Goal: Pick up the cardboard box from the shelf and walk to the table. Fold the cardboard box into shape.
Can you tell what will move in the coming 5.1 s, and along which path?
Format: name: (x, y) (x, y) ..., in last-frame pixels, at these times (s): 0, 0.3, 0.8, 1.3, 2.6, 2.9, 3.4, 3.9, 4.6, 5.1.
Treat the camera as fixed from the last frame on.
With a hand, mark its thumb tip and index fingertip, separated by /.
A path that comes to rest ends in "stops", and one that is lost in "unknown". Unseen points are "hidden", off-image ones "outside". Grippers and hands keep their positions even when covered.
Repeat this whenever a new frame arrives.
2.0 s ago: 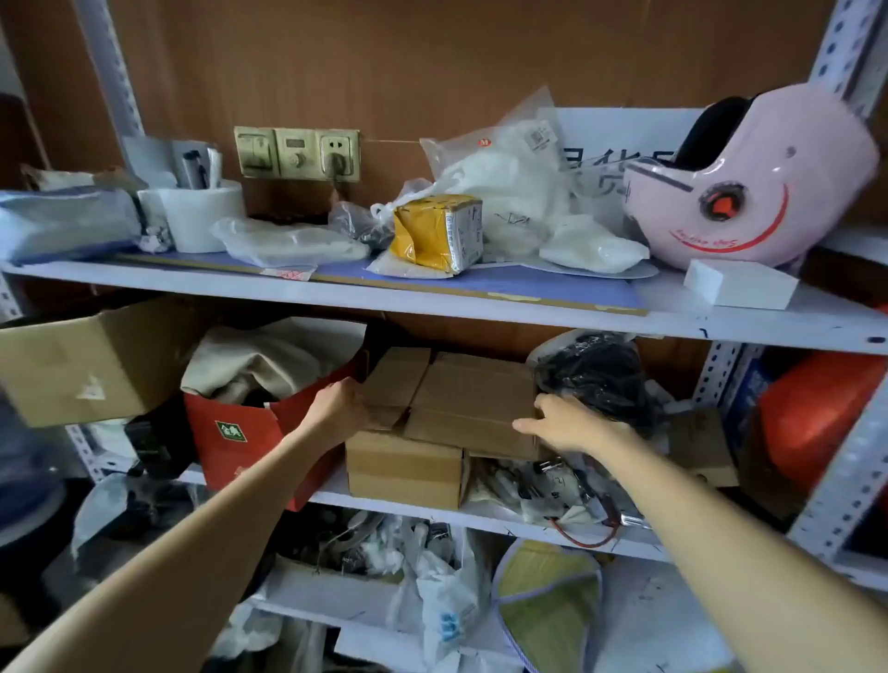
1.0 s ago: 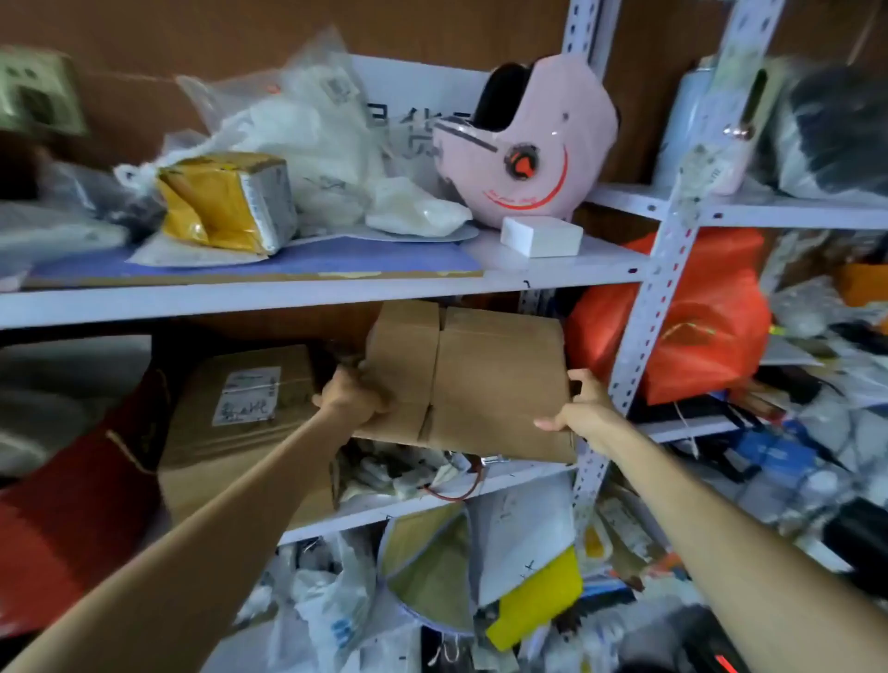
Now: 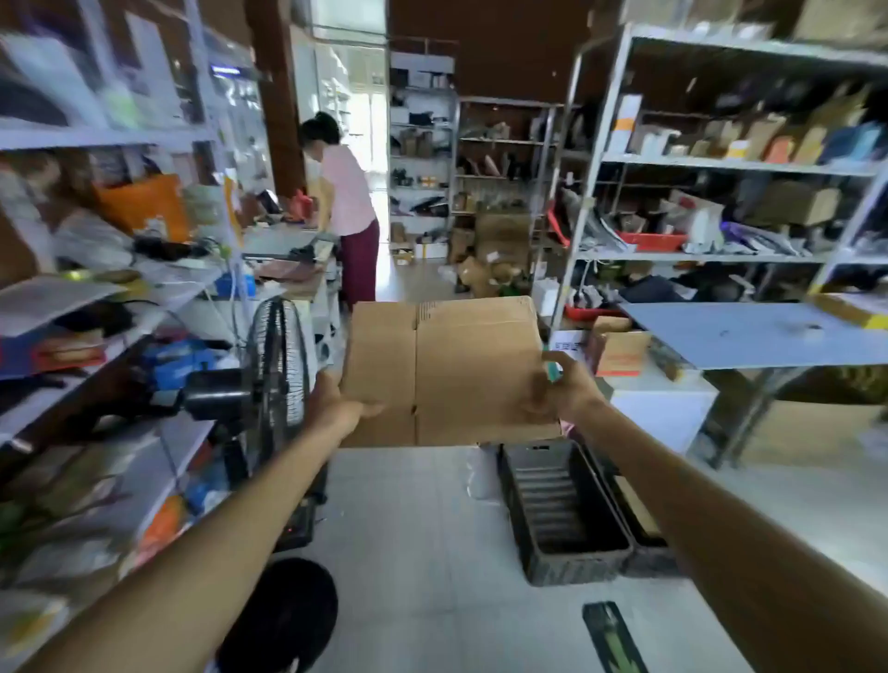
brown cardboard box: (444, 372) (640, 383) (814, 381) outside (869, 292) (826, 284) (785, 273) (772, 274) stops
left hand: (381, 406)/(349, 388) (576, 391)/(546, 369) (745, 376)/(712, 351) (835, 358)/(805, 340) (839, 299)/(814, 295) (807, 293)/(783, 293) (772, 281)/(754, 280) (764, 280)/(743, 275) (754, 281)/(737, 277) (739, 282)/(743, 279)
right hand: (542, 373)/(547, 370) (735, 435)/(747, 402) outside outside outside (872, 289)/(865, 278) (816, 277)/(814, 271) (798, 281)/(796, 279) (790, 282)/(786, 281) (794, 275)/(790, 275)

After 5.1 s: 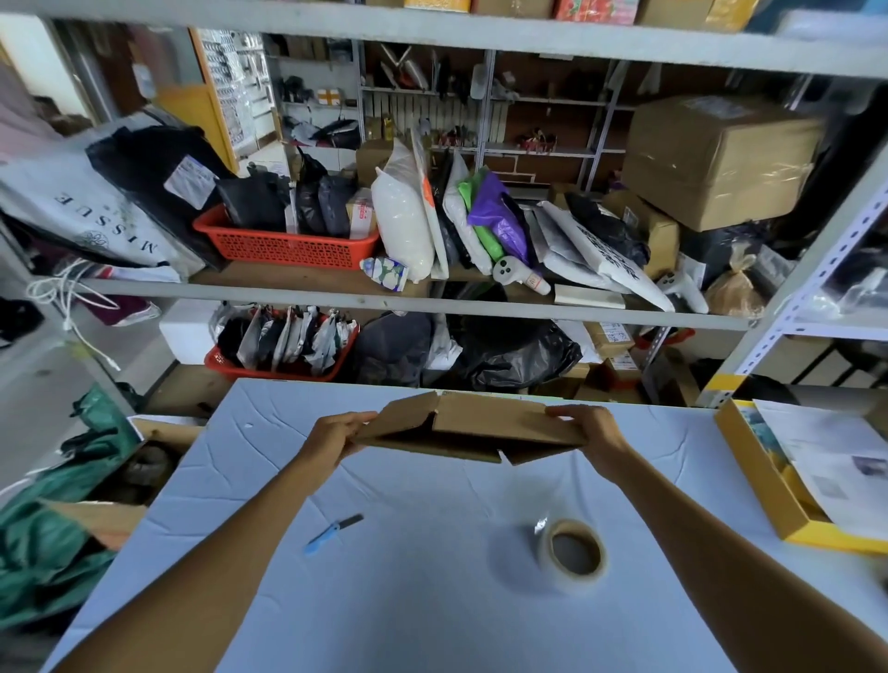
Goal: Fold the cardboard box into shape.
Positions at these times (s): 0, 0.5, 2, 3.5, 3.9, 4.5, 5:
brown cardboard box: (469, 426) (461, 415) (461, 449) (460, 464) (458, 462) (450, 479) (464, 480)
left hand: (357, 429)/(378, 419) (371, 431)/(368, 426) (403, 454)/(393, 422) (408, 455)/(398, 406) (412, 445)/(411, 432) (404, 477)/(404, 459) (404, 478)/(404, 458)
right hand: (557, 418)/(546, 417) (547, 423)/(540, 413) (502, 457)/(510, 416) (510, 460)/(511, 396) (510, 447)/(509, 435) (519, 486)/(515, 468) (516, 479)/(515, 465)

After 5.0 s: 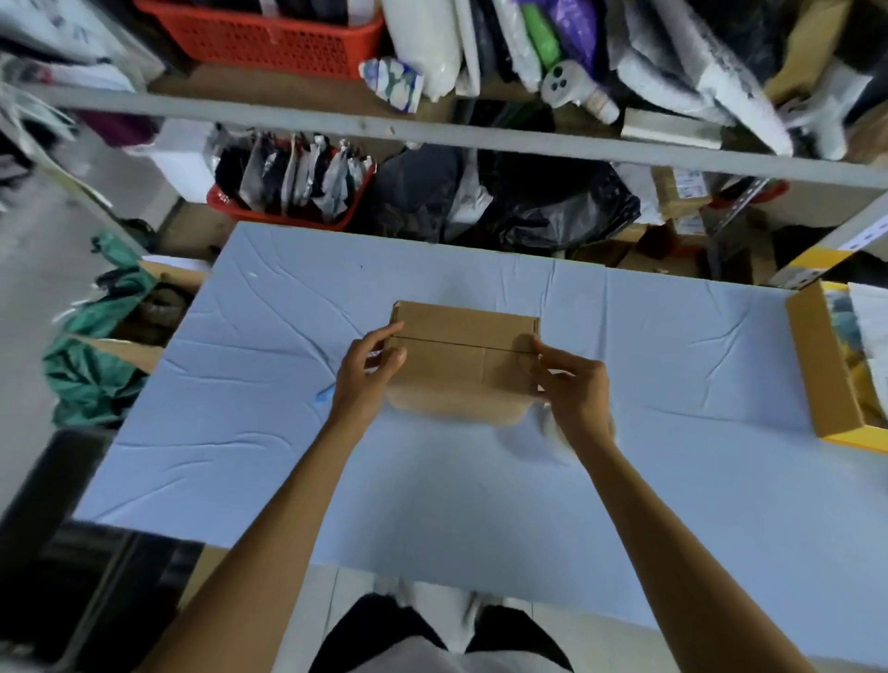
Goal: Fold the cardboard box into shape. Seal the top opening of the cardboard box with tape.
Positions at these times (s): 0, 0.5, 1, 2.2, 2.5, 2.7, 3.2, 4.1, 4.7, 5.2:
brown cardboard box: (463, 361) (463, 364) (468, 360) (438, 386) stops
roll of clear tape: (556, 434) (556, 434) (577, 424) (543, 334) (536, 339) (536, 343) (550, 348) (543, 355) (553, 347) (608, 378)
left hand: (401, 348)/(403, 325) (403, 343)/(405, 320) (399, 348)/(397, 310) (495, 290)/(502, 281) (500, 297)/(486, 297) (489, 301)/(474, 287) (462, 291)/(471, 287) (466, 316)/(482, 299) (481, 292)/(478, 291) (378, 310)/(379, 318)
right hand: (529, 359)/(531, 343) (526, 357)/(533, 336) (548, 437)/(572, 421) (542, 383)/(544, 342) (535, 387)/(531, 351) (532, 389)/(529, 341) (599, 347)/(581, 277) (592, 395)/(587, 339) (599, 369)/(597, 345) (567, 368)/(619, 371)

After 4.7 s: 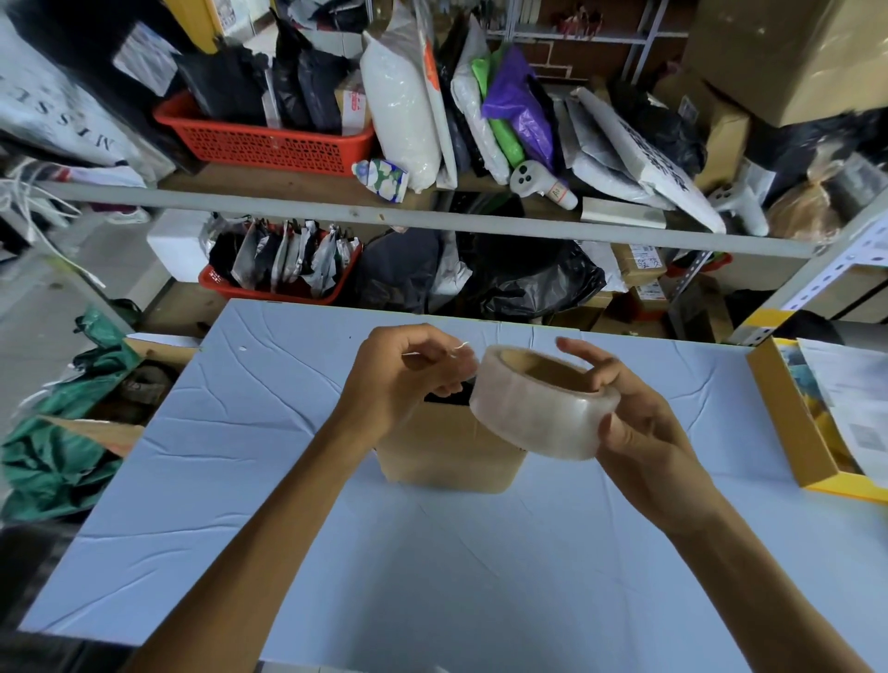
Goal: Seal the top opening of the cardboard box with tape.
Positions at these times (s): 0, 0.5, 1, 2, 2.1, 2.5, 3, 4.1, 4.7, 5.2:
brown cardboard box: (448, 437) (448, 437) (448, 437) (448, 437) (448, 437) (448, 437) (448, 416) (458, 387) (469, 396) (474, 396)
roll of clear tape: (544, 402) (595, 431) (596, 433) (570, 422) (570, 420) (567, 417) (564, 415) (570, 417) stops
left hand: (472, 356)/(470, 356) (374, 377)/(376, 385) (384, 389)/(380, 384) (383, 397)/(374, 400) (384, 399)/(373, 399) (389, 401)/(375, 396) (396, 408)/(367, 358) (417, 377)/(406, 364) (423, 375)/(404, 363) (415, 370)/(409, 370)
right hand: (587, 421)/(582, 400) (556, 425)/(604, 426) (566, 426)/(586, 425) (527, 412)/(556, 385) (528, 409)/(551, 384) (530, 409)/(550, 384) (528, 410)/(531, 368) (536, 409)/(534, 391) (549, 400)/(553, 391) (549, 397)/(553, 391)

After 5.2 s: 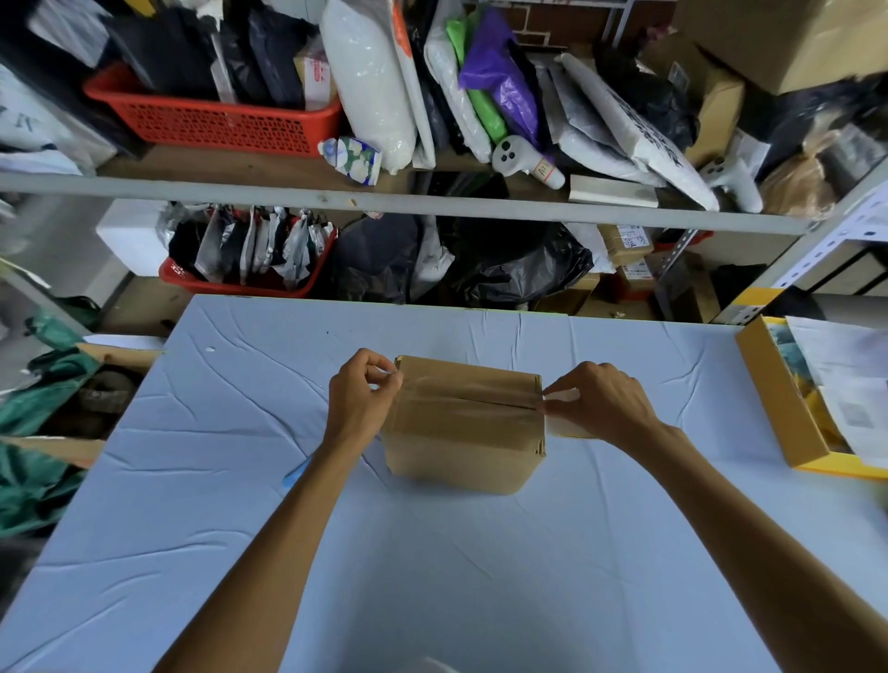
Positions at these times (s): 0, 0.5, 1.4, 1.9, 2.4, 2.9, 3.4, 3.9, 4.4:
brown cardboard box: (465, 425) (459, 423) (462, 424) (467, 426) (454, 427) (448, 425) (436, 420) (439, 405) (434, 407)
roll of clear tape: (572, 415) (566, 412) (568, 416) (574, 418) (559, 418) (560, 418) (579, 437) (582, 476) (550, 474)
left hand: (397, 371)/(391, 372) (390, 370)/(378, 374) (390, 378)/(373, 369) (391, 394)/(401, 384) (369, 380)/(372, 387) (392, 377)/(373, 407) (380, 374)/(363, 396) (394, 353)/(383, 359) (508, 424)/(469, 357)
right hand: (542, 395)/(545, 387) (533, 393)/(540, 385) (535, 394)/(542, 386) (539, 399)/(545, 392) (523, 399)/(532, 390) (526, 399)/(525, 391) (540, 408)/(542, 413) (540, 443)/(540, 430) (522, 437)/(516, 439)

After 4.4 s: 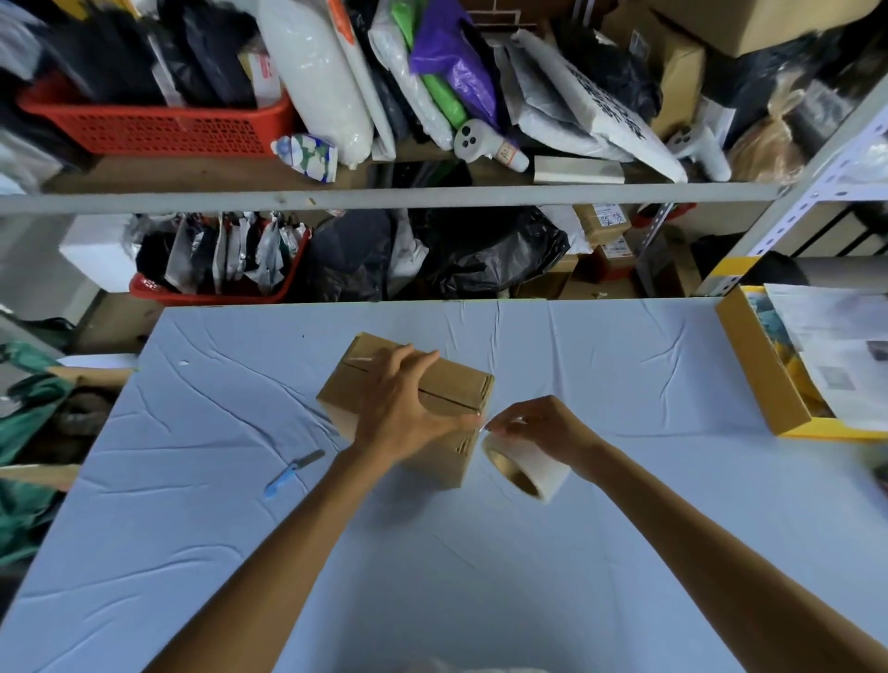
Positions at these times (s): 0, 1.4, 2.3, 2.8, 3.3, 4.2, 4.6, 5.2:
brown cardboard box: (407, 405) (396, 386) (396, 391) (396, 391) (391, 383) (392, 381) stops
roll of clear tape: (527, 463) (539, 506) (531, 489) (533, 480) (540, 503) (537, 507) (542, 501) (538, 498)
small blue utility knife: (293, 473) (293, 473) (294, 467) (370, 484) (475, 459) stops
left hand: (479, 418)/(438, 352) (436, 427)/(439, 365) (303, 465)/(299, 450) (388, 481)/(379, 490) (464, 436)/(456, 443) (472, 433)/(457, 447) (466, 435)/(456, 453) (463, 446)/(460, 455)
right hand: (497, 428)/(491, 430) (496, 474)/(499, 477) (501, 465)/(505, 466) (503, 456)/(507, 457) (502, 456)/(519, 480) (500, 456)/(515, 482) (507, 454)/(521, 478) (500, 455)/(514, 477)

